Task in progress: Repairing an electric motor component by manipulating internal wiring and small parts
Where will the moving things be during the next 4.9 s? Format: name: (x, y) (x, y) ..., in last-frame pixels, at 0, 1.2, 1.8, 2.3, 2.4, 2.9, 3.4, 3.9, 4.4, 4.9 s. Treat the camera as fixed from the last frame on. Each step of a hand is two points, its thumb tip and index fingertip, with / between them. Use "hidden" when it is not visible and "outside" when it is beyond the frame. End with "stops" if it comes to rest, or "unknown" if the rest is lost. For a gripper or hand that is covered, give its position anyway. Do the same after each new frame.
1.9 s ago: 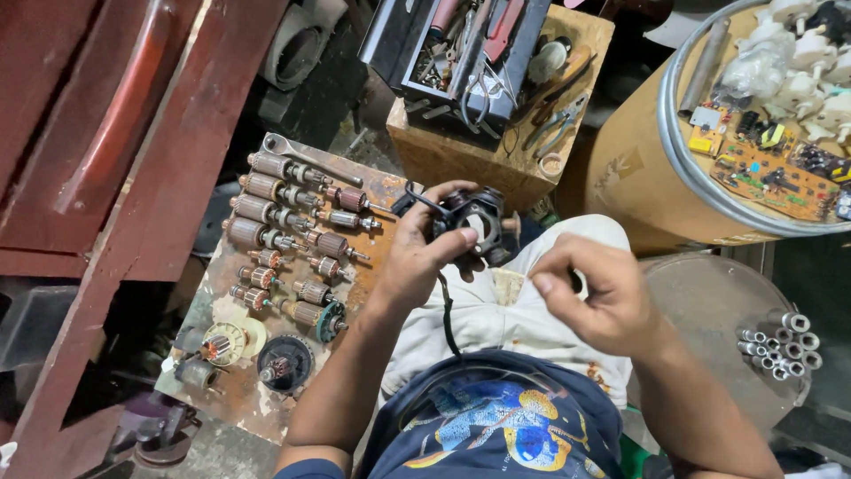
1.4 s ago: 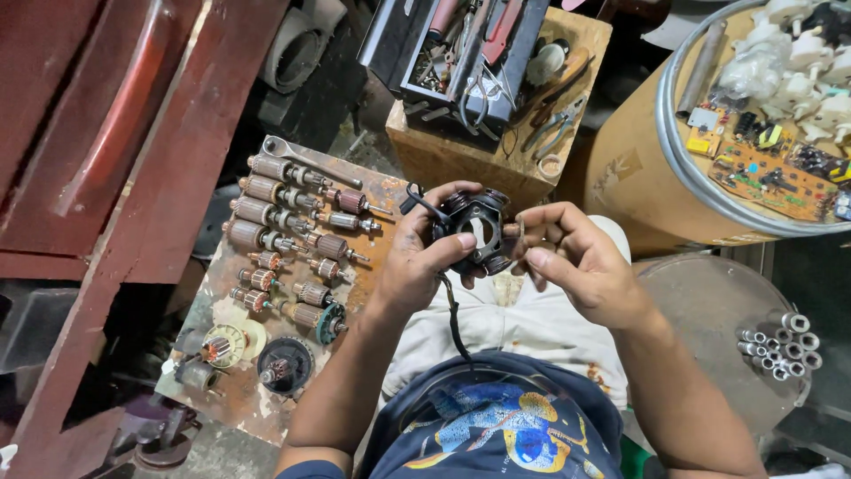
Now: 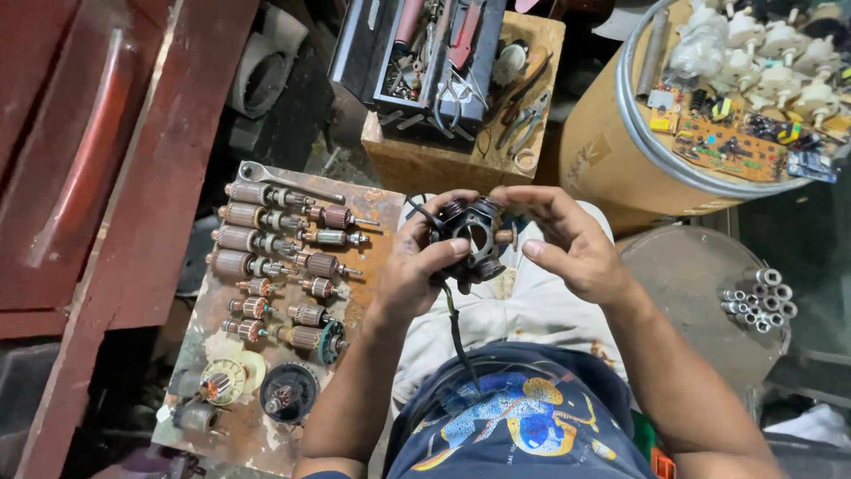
black motor stator with copper coils and cable: (473, 237) (453, 248) (439, 247) (450, 248) (448, 237) (456, 242) (449, 246) (442, 236) (447, 220) (447, 223)
left hand: (463, 241)/(470, 191) (449, 257)/(453, 195) (429, 250)/(443, 192) (442, 254)/(451, 201) (441, 242)/(443, 192) (450, 248)/(456, 197) (441, 252)/(451, 198) (429, 234)/(445, 183) (439, 223)/(438, 174) (442, 227)/(440, 178)
right hand: (520, 247)/(506, 190) (509, 195)/(505, 198) (518, 192)/(513, 188) (507, 219)/(501, 220) (503, 244)/(499, 245) (528, 206)/(519, 207) (508, 206)/(501, 209) (525, 222)/(516, 222) (521, 281)/(513, 282) (544, 273)/(532, 273)

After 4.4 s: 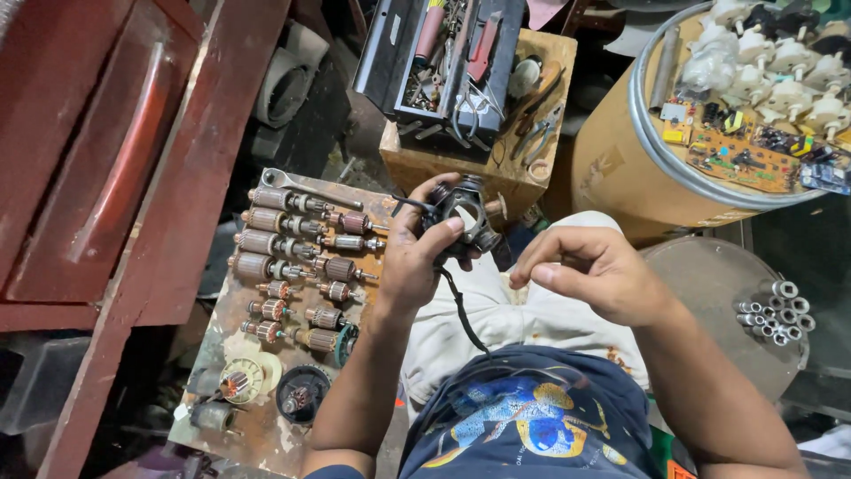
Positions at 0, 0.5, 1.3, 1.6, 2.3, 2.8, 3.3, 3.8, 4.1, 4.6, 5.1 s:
black motor stator with copper coils and cable: (464, 218) (464, 223) (447, 209) (456, 217) (468, 234) (472, 238) (470, 235) (466, 230) (470, 233) (469, 230) (458, 220)
left hand: (457, 220)/(456, 175) (459, 226)/(457, 180) (443, 215)/(429, 168) (449, 221)/(443, 170) (459, 239)/(464, 187) (465, 240)/(469, 188) (462, 237)/(463, 188) (462, 233)/(461, 186) (463, 237)/(467, 185) (464, 234)/(465, 184) (452, 223)/(453, 175)
right hand: (537, 276)/(528, 278) (560, 265)/(548, 266) (556, 241)/(545, 246) (526, 230)/(515, 224) (540, 207)/(530, 205) (542, 213)/(533, 215) (549, 207)/(539, 213) (566, 224)/(554, 232) (539, 210)/(532, 217) (562, 211)/(552, 219) (541, 255)/(541, 269)

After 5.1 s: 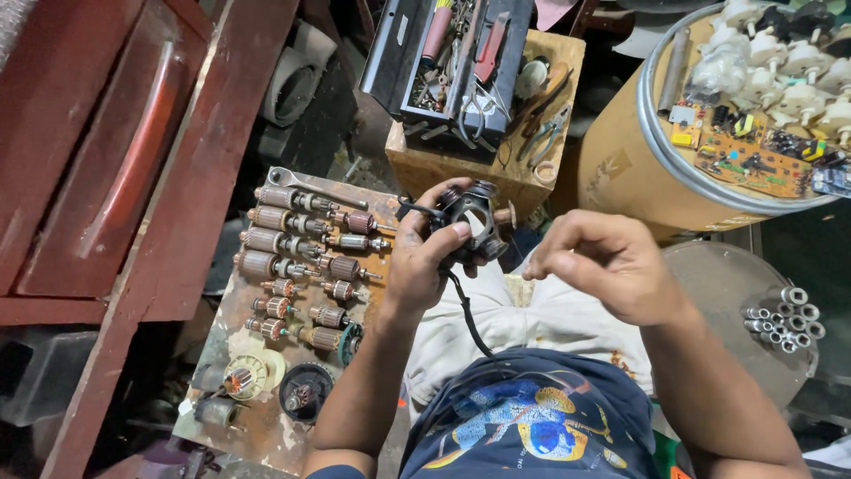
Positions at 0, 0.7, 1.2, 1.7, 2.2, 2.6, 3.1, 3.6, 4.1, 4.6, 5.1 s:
black motor stator with copper coils and cable: (471, 224) (480, 233) (490, 223) (479, 203) (508, 204) (517, 213) (506, 201) (504, 187) (487, 180) stops
left hand: (465, 226)/(467, 178) (475, 235)/(478, 186) (485, 226)/(481, 179) (474, 207)/(467, 166) (503, 210)/(506, 171) (506, 212)/(523, 180) (497, 199)/(513, 168) (492, 189)/(513, 157) (474, 181)/(491, 147) (476, 178)/(493, 141) (475, 186)/(495, 147)
right hand: (554, 262)/(553, 276) (586, 212)/(573, 218) (602, 237)/(598, 250) (553, 215)/(568, 229) (593, 166)/(585, 178) (593, 191)/(593, 207) (581, 277)/(579, 267) (559, 322)/(575, 316) (594, 208)/(602, 195) (610, 199)/(625, 191) (649, 200)/(635, 167)

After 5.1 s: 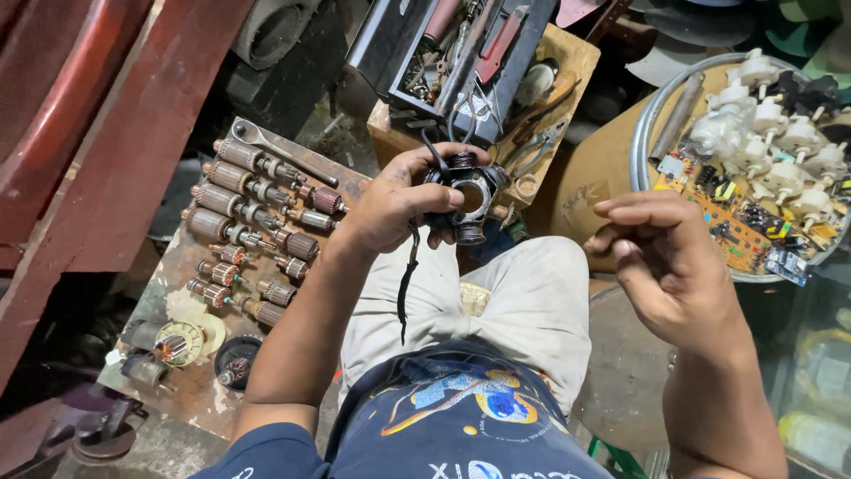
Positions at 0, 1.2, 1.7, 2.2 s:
black motor stator with copper coils and cable: (465, 197) (463, 191) (483, 202) (482, 201)
left hand: (452, 200)/(484, 158) (454, 198)/(472, 146) (474, 206)/(488, 151) (475, 208)/(484, 153)
right hand: (625, 254)/(622, 220) (646, 222)/(652, 208) (539, 243)/(529, 225) (559, 253)/(546, 251)

